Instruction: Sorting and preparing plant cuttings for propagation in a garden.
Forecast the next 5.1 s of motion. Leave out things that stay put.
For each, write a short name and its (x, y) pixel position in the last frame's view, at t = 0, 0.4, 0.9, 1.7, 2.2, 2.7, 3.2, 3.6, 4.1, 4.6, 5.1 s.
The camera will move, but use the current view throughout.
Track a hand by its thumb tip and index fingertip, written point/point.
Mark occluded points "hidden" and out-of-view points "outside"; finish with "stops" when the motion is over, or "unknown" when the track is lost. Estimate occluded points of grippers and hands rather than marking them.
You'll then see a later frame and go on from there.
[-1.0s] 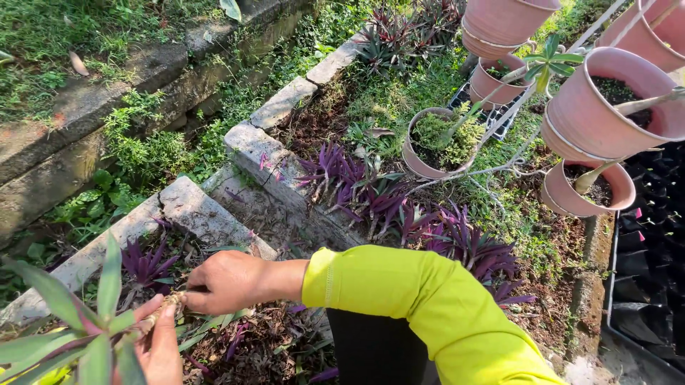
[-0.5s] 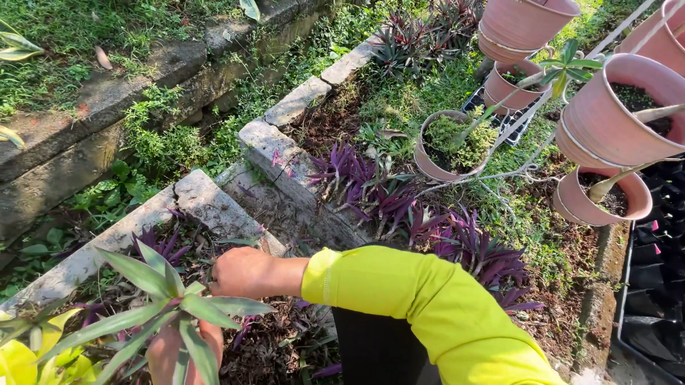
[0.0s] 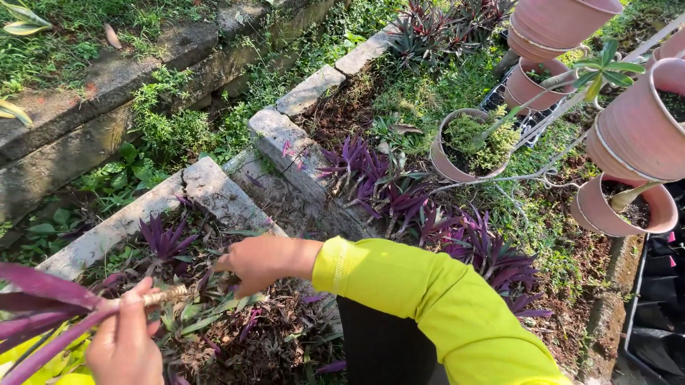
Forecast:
purple and green plant cutting: (96, 306) (122, 292) (104, 297) (182, 261) (173, 269) (123, 287) (157, 280) (161, 263) (165, 265) (380, 218) (548, 362)
left hand: (130, 294)/(143, 283) (161, 286)/(173, 273) (136, 290)/(132, 285) (193, 281)/(188, 263) (196, 281)/(181, 267) (143, 276)/(135, 273) (192, 272)/(180, 263) (175, 275)/(189, 269) (182, 274)/(196, 271) (173, 323)/(186, 298) (207, 258)/(208, 258)
right hand: (232, 290)/(222, 270) (195, 308)/(190, 288) (252, 273)/(230, 265) (210, 282)/(209, 281) (207, 282)/(204, 279) (229, 271)/(215, 269) (210, 285)/(206, 265) (224, 279)/(220, 278) (221, 289)/(200, 279) (401, 262)/(405, 250) (514, 370)/(519, 378)

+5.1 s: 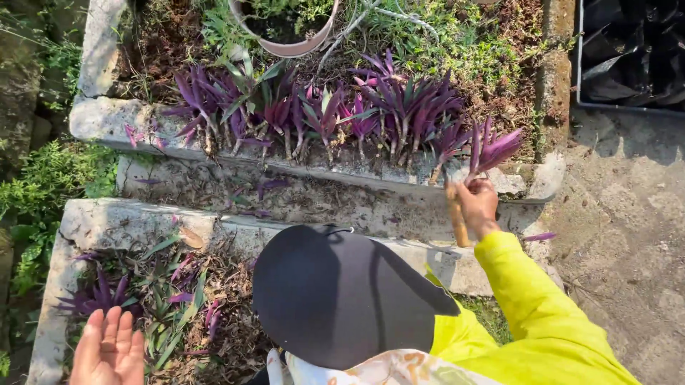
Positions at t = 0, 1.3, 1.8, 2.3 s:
left hand: (86, 327)/(98, 316) outside outside outside

